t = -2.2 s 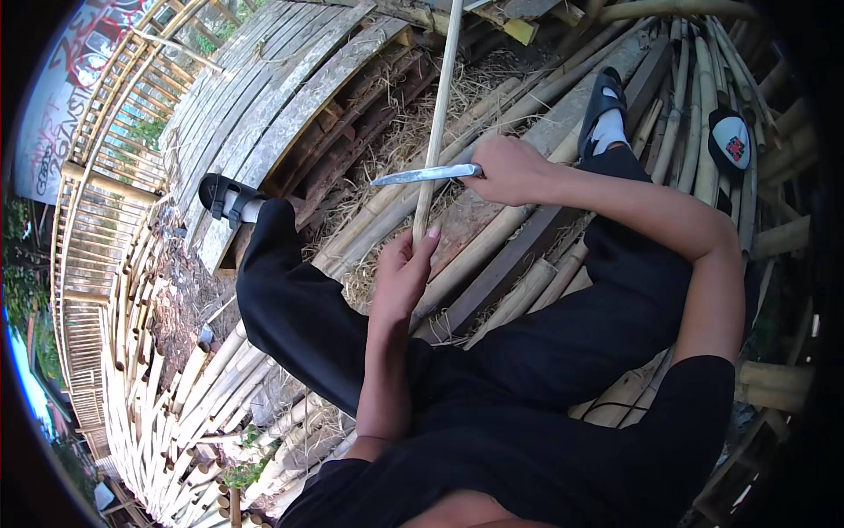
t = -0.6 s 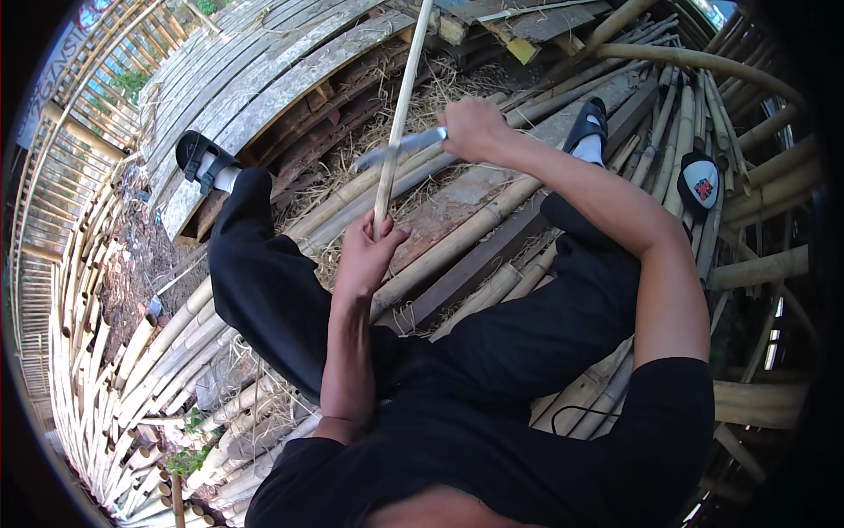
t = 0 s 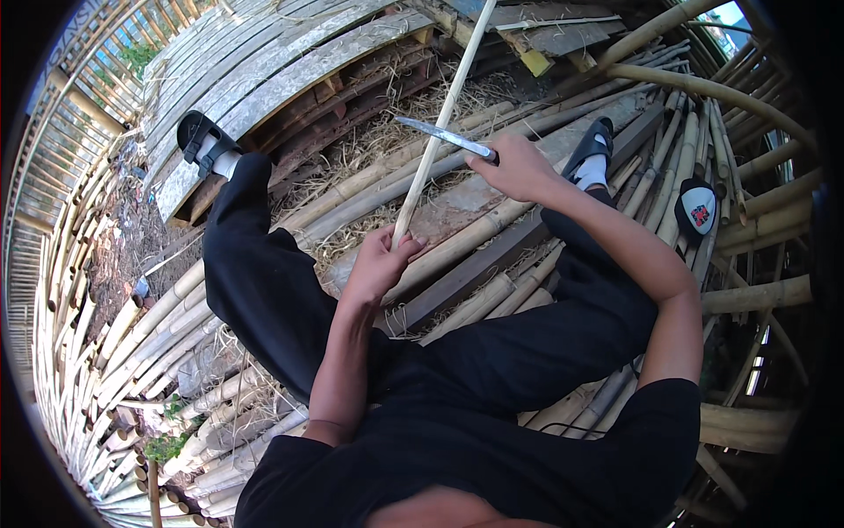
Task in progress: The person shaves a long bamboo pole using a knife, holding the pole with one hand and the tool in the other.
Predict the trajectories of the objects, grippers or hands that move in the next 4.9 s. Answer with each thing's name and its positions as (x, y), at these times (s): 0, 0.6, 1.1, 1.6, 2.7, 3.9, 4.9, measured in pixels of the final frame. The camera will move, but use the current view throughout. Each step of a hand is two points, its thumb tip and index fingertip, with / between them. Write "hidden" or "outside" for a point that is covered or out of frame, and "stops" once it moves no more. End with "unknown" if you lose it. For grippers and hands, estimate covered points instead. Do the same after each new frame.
long thin bamboo strip: (439, 129) (439, 106) (442, 100) (514, 126) (421, 108) (436, 135) (491, 159)
black-handled knife: (462, 141) (466, 84) (493, 87) (651, 36) (534, 62) (478, 95) (580, 38)
left hand: (426, 242)/(409, 252) (410, 194)/(405, 230) (402, 205)/(398, 244) (416, 257)/(407, 296) (363, 253)/(363, 290) (368, 297)/(366, 331) (403, 313)/(394, 342)
right hand: (475, 161)/(497, 173) (481, 103)/(493, 101) (506, 106)/(516, 121) (637, 49)/(631, 61) (539, 83)/(549, 96) (492, 108)/(506, 113) (586, 61)/(590, 68)

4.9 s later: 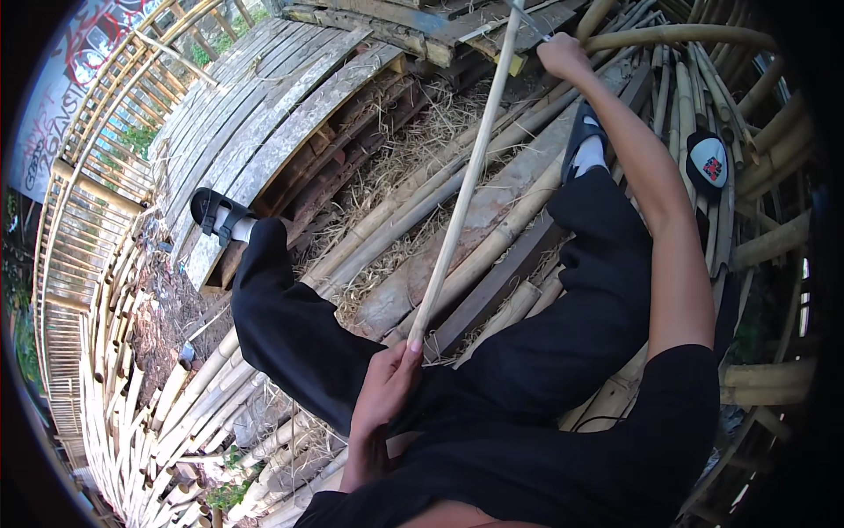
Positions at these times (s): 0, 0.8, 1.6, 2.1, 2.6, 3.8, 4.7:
long thin bamboo strip: (472, 178) (438, 173) (380, 177) (412, 132) (393, 159) (445, 226) (399, 250)
black-handled knife: (533, 26) (538, 22) (560, 39) (421, 187) (437, 140) (491, 86) (460, 98)
left hand: (418, 343)/(416, 371) (402, 340)/(399, 359) (375, 339)/(378, 354) (394, 242)/(388, 262) (379, 278)/(377, 293) (400, 402)/(399, 422) (382, 417)/(389, 438)
right hand: (545, 48)/(553, 53) (543, 42)/(553, 48) (564, 63)/(569, 73) (453, 183)/(461, 172) (469, 160)/(480, 160) (502, 111)/(508, 112) (483, 114)/(490, 113)

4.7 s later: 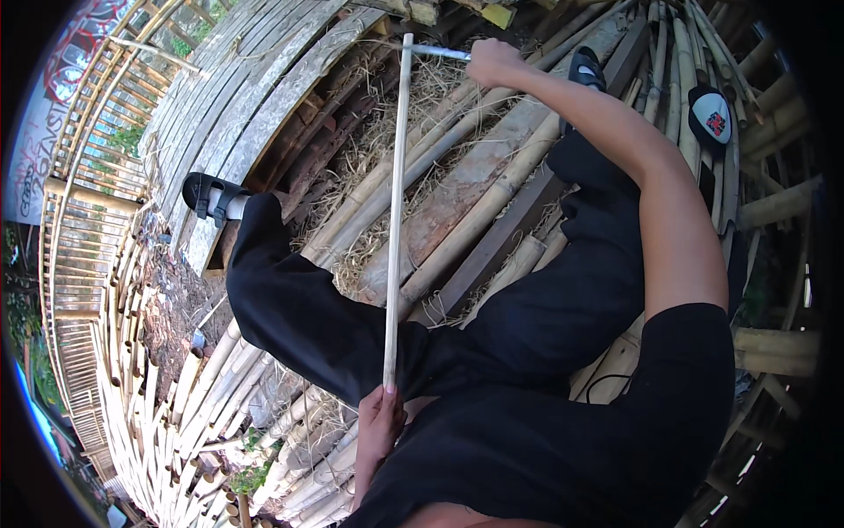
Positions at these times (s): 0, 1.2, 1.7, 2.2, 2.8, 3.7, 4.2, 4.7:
long thin bamboo strip: (397, 211) (392, 154) (399, 216) (404, 146) (406, 144) (398, 162) (312, 199) (378, 158)
black-handled knife: (451, 54) (410, 143) (483, 58) (419, 136) (407, 167) (414, 200) (430, 91) (415, 108)
left hand: (389, 385)/(397, 406) (385, 242)/(392, 272) (388, 373)/(391, 386) (391, 235)/(385, 255) (393, 227)/(389, 246) (382, 278)/(380, 296) (334, 357)/(343, 373) (362, 330)/(363, 349)
right hand: (475, 68)/(483, 67) (444, 157)/(453, 155) (499, 84)/(508, 84) (453, 140)/(461, 136) (442, 175)/(451, 174) (441, 188)/(450, 180) (452, 111)/(466, 114) (447, 119)/(457, 115)

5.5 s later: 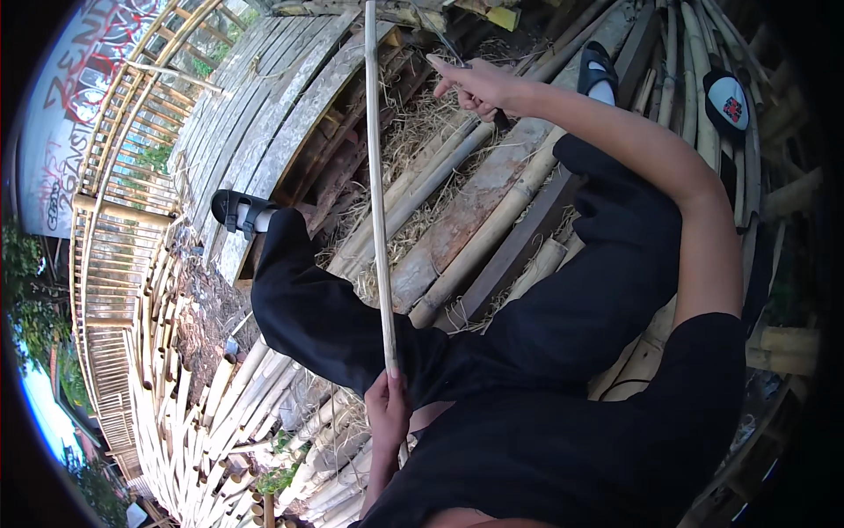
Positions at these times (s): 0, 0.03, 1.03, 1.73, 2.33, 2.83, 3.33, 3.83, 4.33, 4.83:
long thin bamboo strip: (377, 198) (384, 196) (408, 183) (378, 201) (384, 210) (399, 209) (444, 199) (447, 202) (450, 203) (434, 210)
black-handled knife: (462, 63) (460, 60) (435, 78) (421, 203) (447, 207) (446, 49) (476, 21) (465, 27) (468, 26) (489, 20)
left hand: (391, 371)/(402, 391) (395, 369)/(407, 390) (420, 264)/(428, 278) (383, 222)/(401, 227) (406, 229)/(409, 231) (415, 236)/(424, 243) (457, 270)/(459, 254) (462, 270)/(463, 256) (463, 262)/(465, 253) (455, 258)/(452, 235)
right hand: (441, 71)/(463, 103) (436, 67)/(454, 103) (437, 92)/(466, 92) (438, 202)/(447, 187) (464, 206)/(464, 188) (445, 75)/(467, 85) (455, 34)/(465, 46) (460, 38)/(479, 39) (466, 35)/(479, 31) (489, 30)/(499, 24)

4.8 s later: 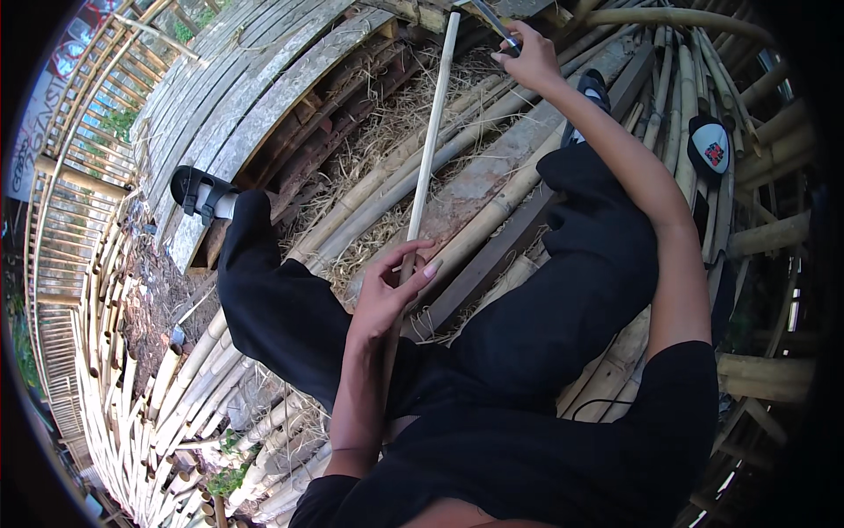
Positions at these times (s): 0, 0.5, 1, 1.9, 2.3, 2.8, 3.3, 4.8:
long thin bamboo strip: (417, 218) (426, 210) (442, 216) (347, 233) (322, 242) (316, 242) (315, 245) (327, 244)
black-handled knife: (501, 29) (444, 64) (450, 81) (497, 84) (415, 76) (378, 85) (383, 47) (367, 28)
left hand: (436, 272)/(432, 246) (438, 275)/(421, 240) (449, 280)/(438, 247) (355, 245)/(359, 234) (329, 257)/(332, 248) (319, 263)/(323, 257) (324, 263)/(327, 256) (337, 263)/(337, 256)
right hand: (500, 39)/(510, 35) (452, 78)/(458, 68) (471, 87)/(474, 79) (493, 102)/(528, 111) (412, 90)/(434, 94) (367, 85)/(387, 91) (377, 61)/(395, 68) (365, 50)/(374, 48)

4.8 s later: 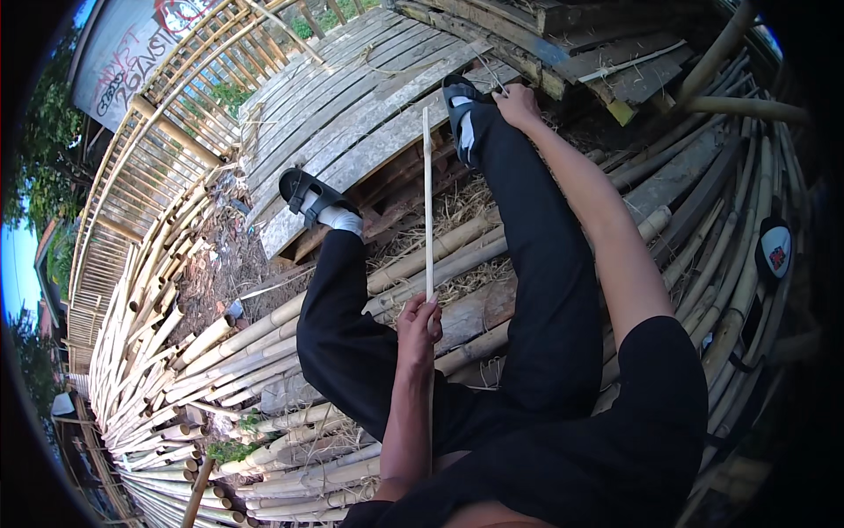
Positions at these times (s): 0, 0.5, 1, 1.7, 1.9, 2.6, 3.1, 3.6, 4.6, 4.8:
long thin bamboo strip: (430, 277) (444, 281) (456, 254) (485, 255) (475, 257) (460, 253) (459, 249) (479, 247) (477, 264) (480, 270)
black-handled knife: (498, 83) (545, 121) (543, 121) (530, 139) (523, 153) (506, 179) (503, 196) (507, 232) (508, 229) (502, 245)
left hand: (435, 297)/(435, 291) (447, 295)/(447, 277) (454, 281)/(456, 252) (481, 288)/(487, 299) (475, 281)/(483, 291) (466, 263)/(464, 284) (472, 258)/(467, 281) (490, 257)/(476, 280) (489, 275)/(475, 290) (491, 278)/(473, 296)
right hand: (494, 105)/(501, 104) (536, 127)/(547, 135) (509, 120)/(529, 141) (510, 133)/(514, 151) (508, 154)/(516, 173) (503, 197)/(535, 203) (515, 216)/(538, 213) (534, 244)/(544, 238) (540, 234)/(548, 233) (533, 241)/(541, 236)

